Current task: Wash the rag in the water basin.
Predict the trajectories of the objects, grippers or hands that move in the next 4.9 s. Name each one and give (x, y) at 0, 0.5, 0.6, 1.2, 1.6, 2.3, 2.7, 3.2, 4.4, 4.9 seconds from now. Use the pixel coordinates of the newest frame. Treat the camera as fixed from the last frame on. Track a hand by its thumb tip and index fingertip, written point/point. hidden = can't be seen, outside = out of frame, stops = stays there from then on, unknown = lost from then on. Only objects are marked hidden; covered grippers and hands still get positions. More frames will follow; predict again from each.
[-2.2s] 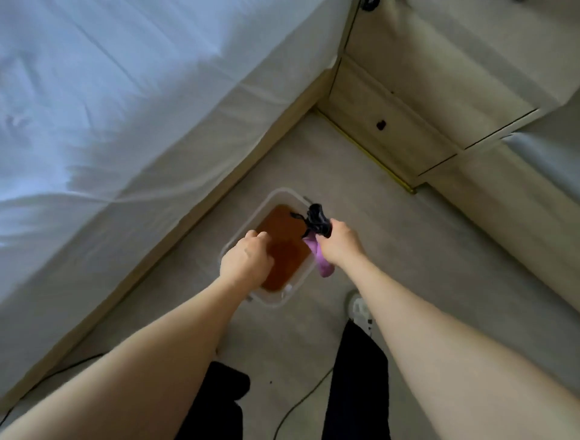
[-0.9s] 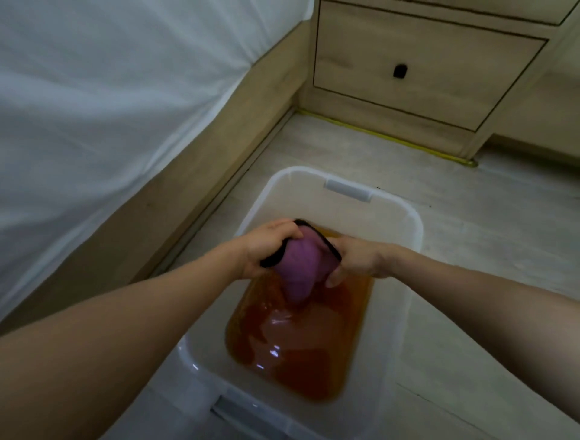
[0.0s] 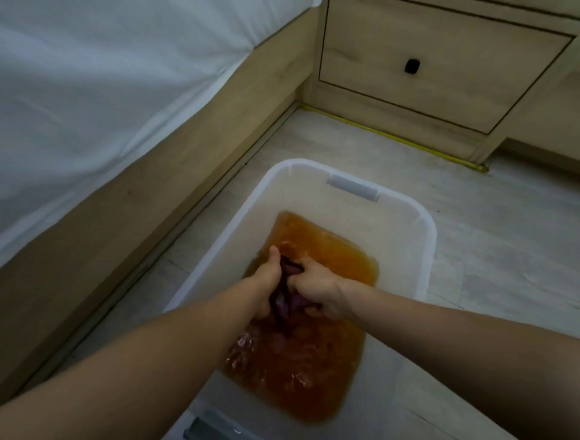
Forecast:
purple and dark gray rag: (286, 292) (301, 280) (304, 273) (284, 292) (313, 296) (290, 294) (309, 295) (325, 279) (305, 285) (307, 287)
left hand: (283, 246)/(297, 275) (294, 250)/(289, 261) (294, 254)/(275, 250) (276, 244)/(302, 274) (308, 257)/(320, 283) (277, 254)/(285, 275) (304, 250)/(326, 267) (313, 289)/(300, 235) (299, 243)/(287, 248) (304, 247)/(325, 262)
right hand: (287, 281)/(288, 262) (307, 237)/(311, 243) (312, 250)/(318, 237) (279, 270)/(286, 278) (313, 238)/(321, 249) (287, 298)/(293, 265) (306, 239)/(312, 250) (319, 255)/(322, 259) (303, 283)/(299, 261) (309, 232)/(302, 246)

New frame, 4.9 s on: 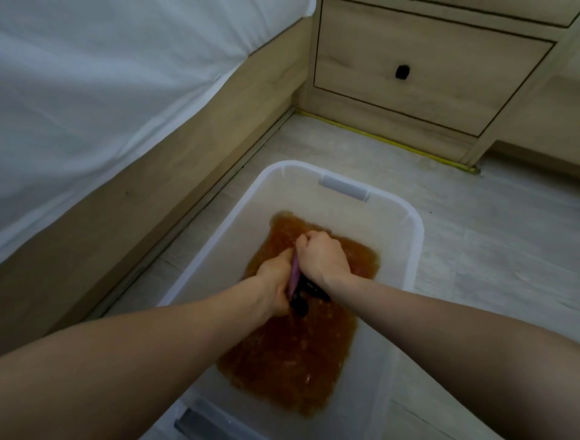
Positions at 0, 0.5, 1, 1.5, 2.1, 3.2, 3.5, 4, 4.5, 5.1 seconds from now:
purple and dark gray rag: (300, 285) (297, 292) (312, 223) (288, 240) (319, 255) (302, 275) (304, 257) (310, 261) (313, 254) (313, 253)
left hand: (297, 246)/(317, 260) (290, 299)/(282, 243) (324, 279)/(326, 257) (314, 241)/(317, 239) (323, 280)/(320, 257) (325, 313)/(319, 302) (313, 289)/(307, 279) (317, 283)/(312, 268) (321, 280)/(309, 270) (306, 262)/(308, 247)
right hand: (302, 231)/(295, 245) (317, 291)/(305, 276) (320, 204)/(315, 184) (333, 237)/(316, 211) (321, 266)/(316, 244) (303, 256)/(289, 238) (303, 241)/(300, 229) (316, 269)/(311, 243) (314, 244)/(312, 227) (314, 268)/(313, 253)

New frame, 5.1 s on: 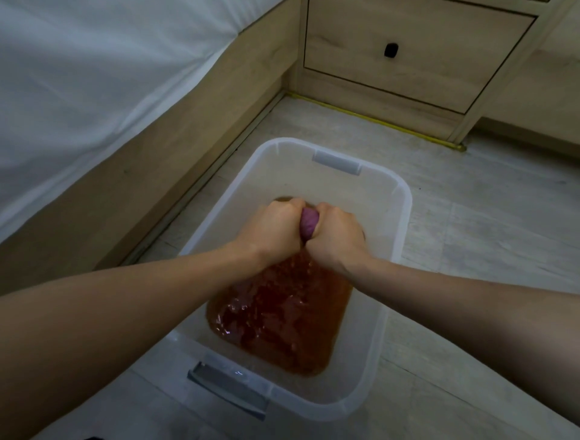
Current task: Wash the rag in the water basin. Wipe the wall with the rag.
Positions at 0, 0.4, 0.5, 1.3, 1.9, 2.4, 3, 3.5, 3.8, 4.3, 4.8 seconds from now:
purple and dark gray rag: (309, 223) (306, 222) (305, 218) (374, 123) hidden hidden hidden hidden hidden hidden hidden
left hand: (303, 232)/(304, 217) (298, 231)/(298, 218) (303, 231)/(301, 218) (423, 122)/(370, 127) unknown
right hand: (310, 238)/(309, 223) (311, 235)/(308, 220) (314, 228)/(310, 210) (405, 151)/(382, 117) unknown

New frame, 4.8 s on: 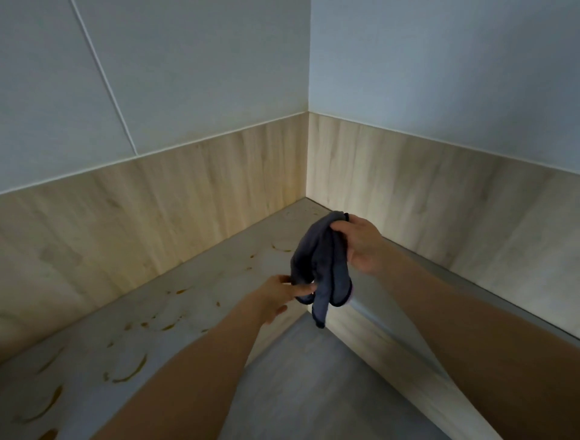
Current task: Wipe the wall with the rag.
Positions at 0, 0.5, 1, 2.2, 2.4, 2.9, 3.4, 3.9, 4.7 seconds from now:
purple and dark gray rag: (323, 263) (349, 278) (328, 286) (288, 287) (279, 268) (265, 269) (288, 232) (342, 185) (330, 167)
left hand: (316, 285)/(305, 286) (287, 240)/(326, 265) (282, 249)/(277, 263) (220, 249)/(224, 249) (213, 236)/(212, 243) (256, 214)/(266, 224) (289, 203)/(302, 198) (313, 146)/(324, 176) (322, 164)/(318, 163)
right hand: (331, 225)/(326, 223) (363, 239)/(361, 241) (404, 262)/(396, 265) (340, 262)/(366, 258) (333, 249)/(348, 256) (267, 212)/(271, 217) (324, 221)/(322, 210) (359, 154)/(356, 157) (341, 161)/(340, 163)

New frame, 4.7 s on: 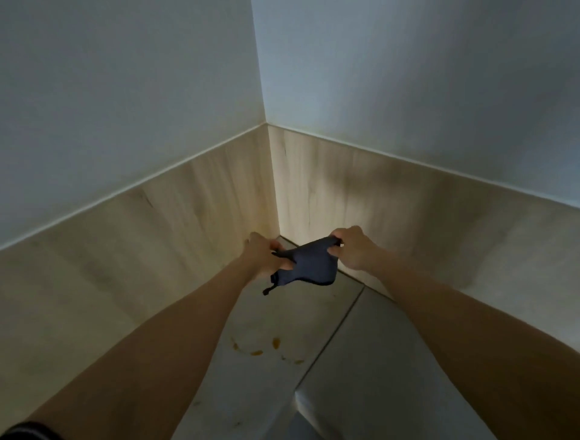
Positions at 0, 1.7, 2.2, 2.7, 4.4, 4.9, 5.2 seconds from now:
purple and dark gray rag: (309, 263) hidden hidden (257, 134) hidden hidden hidden

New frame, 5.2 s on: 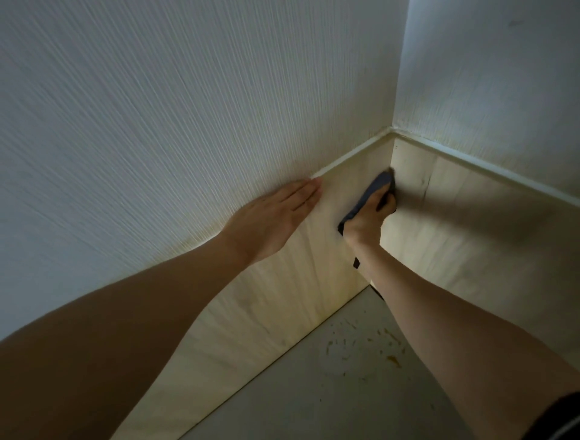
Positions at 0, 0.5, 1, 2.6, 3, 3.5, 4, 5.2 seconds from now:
purple and dark gray rag: hidden (311, 211) (177, 291) (270, 280) (295, 256) (368, 220) (373, 201) hidden
left hand: (288, 210)/(313, 188) (236, 254)/(262, 225) (106, 348)/(125, 301) (154, 365)/(187, 327) (220, 320)/(242, 295) (285, 276)/(297, 256) (309, 253)/(314, 235) (322, 258)/(333, 238)

